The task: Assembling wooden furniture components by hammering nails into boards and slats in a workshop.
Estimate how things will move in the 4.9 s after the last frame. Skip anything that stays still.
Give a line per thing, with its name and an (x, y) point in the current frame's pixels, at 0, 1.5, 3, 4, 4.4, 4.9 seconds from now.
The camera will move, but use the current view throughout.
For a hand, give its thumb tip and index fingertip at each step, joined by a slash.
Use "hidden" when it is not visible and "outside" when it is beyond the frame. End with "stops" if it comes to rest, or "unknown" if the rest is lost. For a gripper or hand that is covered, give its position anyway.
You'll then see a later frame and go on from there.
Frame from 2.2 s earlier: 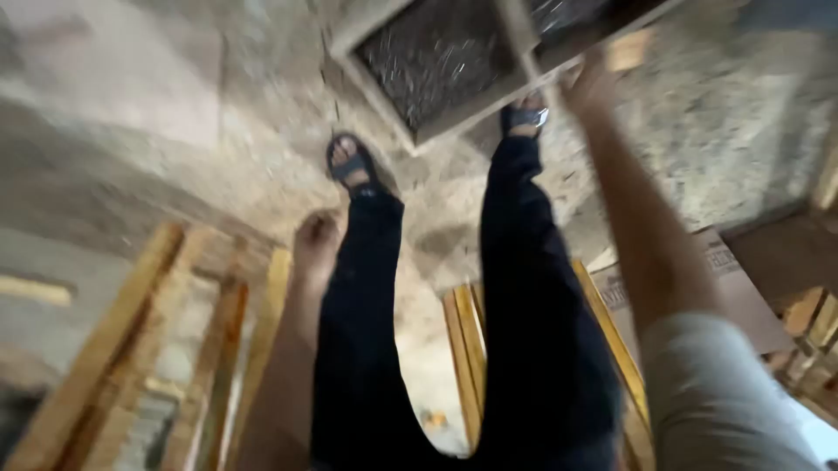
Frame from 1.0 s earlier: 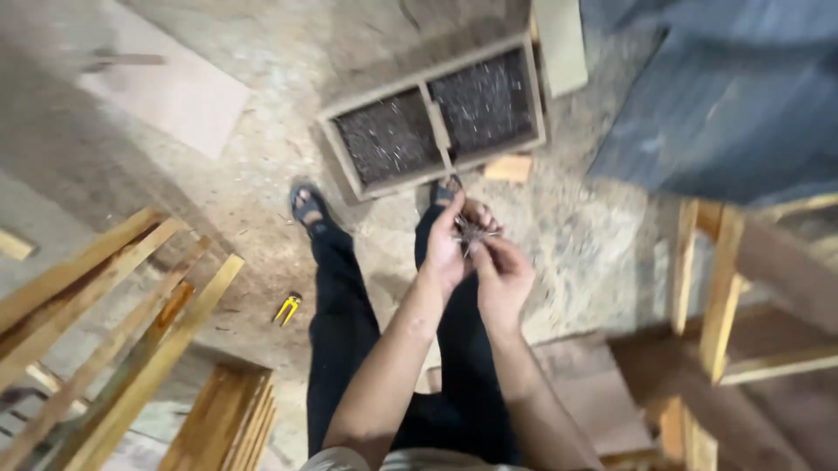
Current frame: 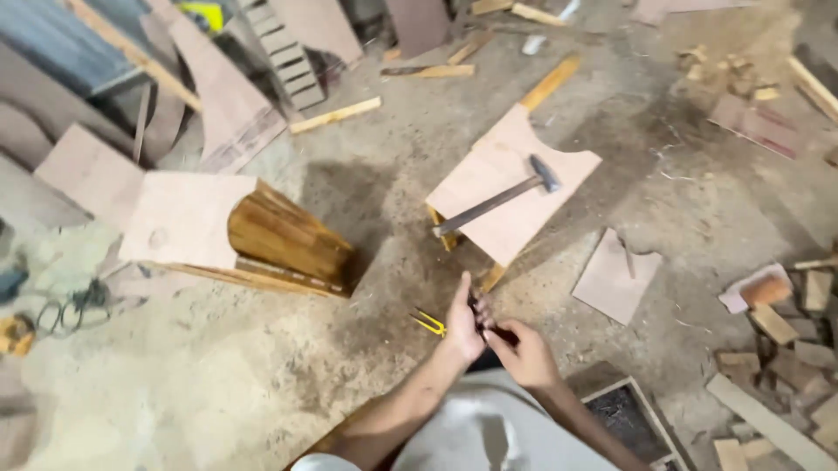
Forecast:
bunch of nails: (479, 315) (441, 27) hidden hidden (478, 153) (486, 131)
pale yellow wooden slat: (550, 82) (550, 82) (495, 56) (465, 140) (471, 143) hidden
left hand: (463, 275)/(473, 300) (446, 20)/(445, 27) (441, 85)/(456, 91) (471, 151)/(477, 158) (473, 158)/(478, 158) (476, 140)/(478, 146)
right hand: (489, 336)/(494, 329) (445, 45)/(449, 52) (421, 91)/(426, 115) (443, 163)/(454, 167) (455, 166)/(463, 170) (461, 164)/(466, 170)

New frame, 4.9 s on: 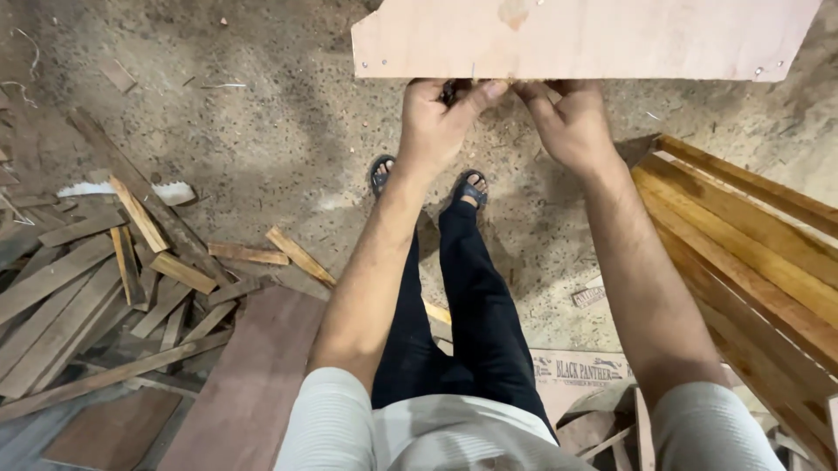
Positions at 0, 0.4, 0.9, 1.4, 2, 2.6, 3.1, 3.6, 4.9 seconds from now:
bunch of nails: (453, 92) (453, 92) (445, 92) (454, 140) (468, 205) (416, 98) (442, 62) (444, 76) (434, 114)
hammer with wooden handle: outside outside outside outside outside outside (583, 98) (545, 153) (664, 5)
pale yellow wooden slat: hidden hidden hidden (475, 226) (402, 309) (402, 309) (402, 309) (402, 309) (502, 94)
left hand: (495, 90)/(496, 78) (489, 88)/(493, 76) (480, 88)/(484, 74) (442, 294)/(442, 271) (429, 134)/(456, 139) (462, 84)/(463, 62) (485, 56)/(485, 30) (480, 69)/(489, 48) (468, 116)/(457, 71)
right hand: (528, 93)/(525, 76) outside/(553, 17) (534, 1)/(511, 15) (484, 264)/(482, 255) (481, 237)/(487, 223) (604, 23)/outside (612, 172)/(596, 183) (565, 238)/(557, 248) (522, 109)/(517, 82)

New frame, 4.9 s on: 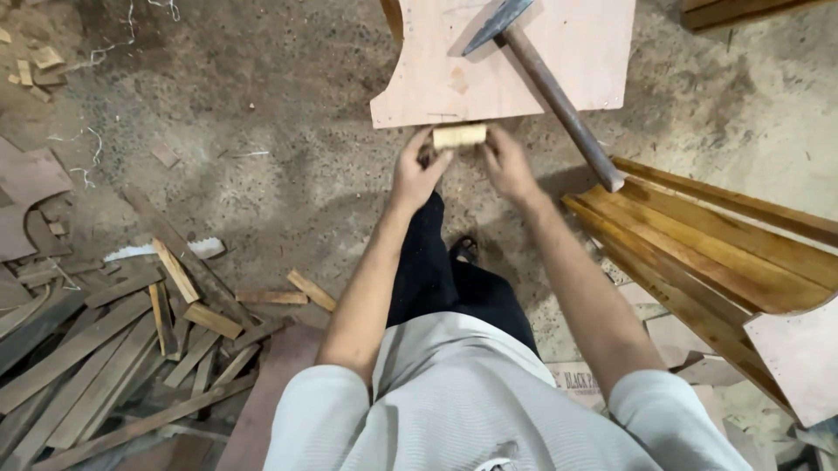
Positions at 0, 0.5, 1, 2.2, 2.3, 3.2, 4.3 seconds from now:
bunch of nails: (426, 156) (431, 132) (433, 130) (433, 129) (435, 125) (464, 177) hidden
hammer with wooden handle: (540, 81) (540, 81) (535, 82) (522, 155) (562, 201) (504, 149) (532, 154)
left hand: (448, 154)/(438, 127) (454, 125)/(455, 116) (452, 123)/(454, 115) (451, 123)/(453, 114) (453, 117)/(454, 110) (450, 146)/(459, 142) (482, 111)/(484, 101)
right hand: (483, 147)/(477, 130) (492, 127)/(493, 119) (557, 140)/(570, 136) (527, 214)/(515, 229) (521, 222)/(512, 232) (486, 204)/(492, 209) (543, 216)/(527, 225)

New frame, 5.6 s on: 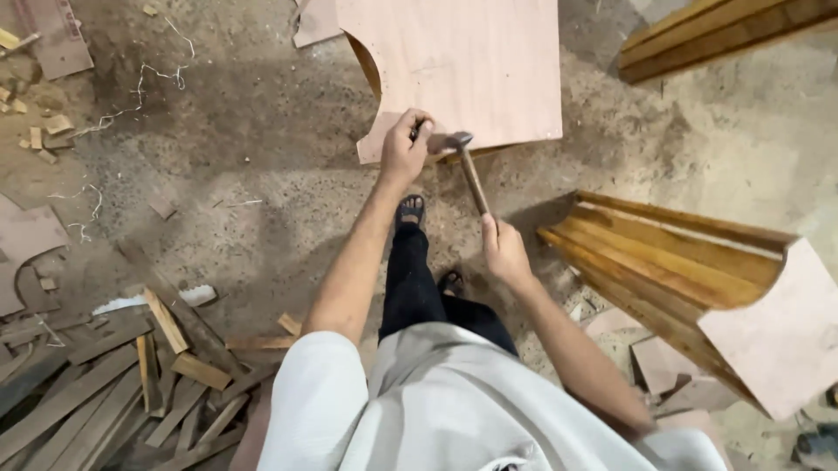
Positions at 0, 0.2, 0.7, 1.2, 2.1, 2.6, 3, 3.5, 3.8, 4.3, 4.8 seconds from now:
bunch of nails: (415, 132) (446, 180) (458, 206) (442, 212) (419, 157) (420, 153) (417, 154) (409, 138) (412, 133) (338, 139) hidden
hammer with wooden handle: (474, 183) (479, 170) (480, 160) (501, 143) (497, 133) (473, 190) (479, 165) (463, 193) (470, 185) (582, 169) (541, 108)
slatted wooden frame with notched plywood end: (461, 72) (461, 72) (461, 72) (461, 72) (461, 72) (461, 72) (461, 72) (461, 72) (461, 72) (461, 72) (408, 109)
left hand: (431, 122)/(430, 123) (432, 154)/(448, 158) (434, 174)/(452, 183) (447, 193)/(455, 190) (443, 155)/(445, 145) (437, 152)/(442, 146) (431, 154)/(440, 144) (420, 132)/(421, 131) (423, 132)/(426, 128) (344, 124)/(344, 126) (315, 195)/(320, 206)
right hand: (491, 213)/(489, 234) (470, 214)/(469, 221) (469, 218)/(471, 221) (468, 197)/(468, 201) (476, 186)/(475, 197) (488, 228)/(483, 244) (492, 213)/(486, 232) (474, 232)/(473, 235) (486, 215)/(488, 230) (579, 188)/(576, 189) (546, 137)/(553, 125)

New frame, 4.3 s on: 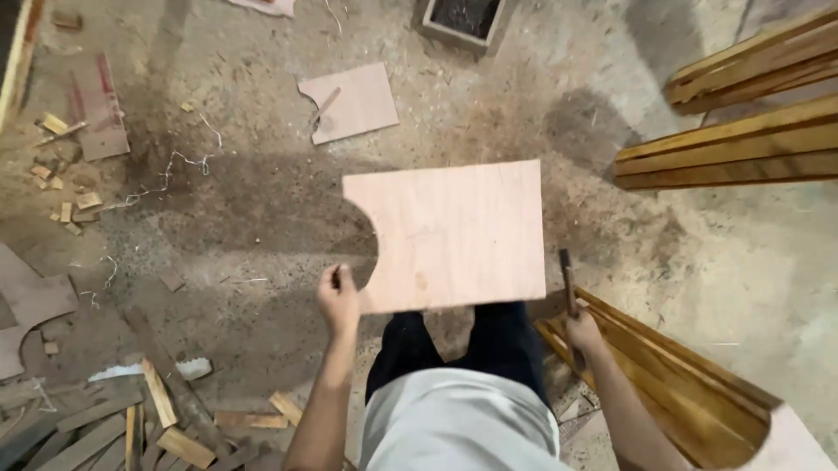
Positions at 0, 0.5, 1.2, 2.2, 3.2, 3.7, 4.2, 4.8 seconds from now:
hammer with wooden handle: (571, 298) (538, 220) hidden (522, 220) stops
pale yellow wooden slat: hidden (420, 245) hidden (512, 265) (493, 213) (495, 201) (507, 221) (504, 161)
slatted wooden frame with notched plywood end: (452, 235) (407, 238) (484, 268) (478, 300) (461, 245) (465, 237) (473, 253) (451, 190)
left hand: (343, 266)/(343, 265) (312, 323)/(316, 331) (391, 290)/(416, 301) unknown
right hand: (568, 315)/(566, 314) (541, 244)/(549, 232) (463, 175)/(479, 180) (537, 194)/(542, 220) (447, 179)/(473, 181) (444, 183)/(466, 190) (450, 191)/(471, 192) (440, 111)/(466, 101)

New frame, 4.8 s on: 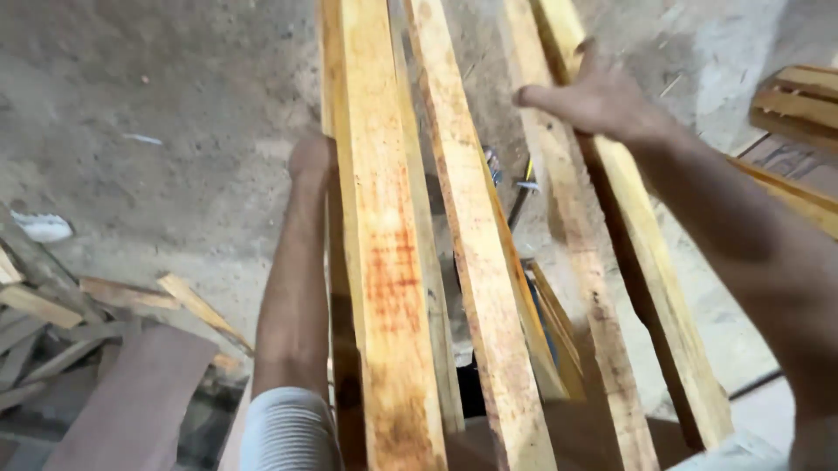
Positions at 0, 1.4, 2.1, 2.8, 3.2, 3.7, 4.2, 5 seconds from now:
pale yellow wooden slat: (576, 229) (497, 284) (494, 255) (484, 241) stops
slatted wooden frame with notched plywood end: (478, 235) (434, 254) (415, 215) (421, 196) stops
left hand: (331, 140)/(323, 144) (302, 122)/(295, 115) (327, 172)/(321, 167) (379, 311)/(355, 290) (465, 321)/(459, 311) (777, 197)/(764, 197) (659, 49)/(653, 55) outside/(607, 3)
right hand: (524, 102)/(571, 91) (477, 177)/(493, 157) (493, 218)/(514, 198) (587, 289)/(627, 276) (653, 279)/(649, 270) (769, 104)/(763, 98) (598, 8)/outside outside

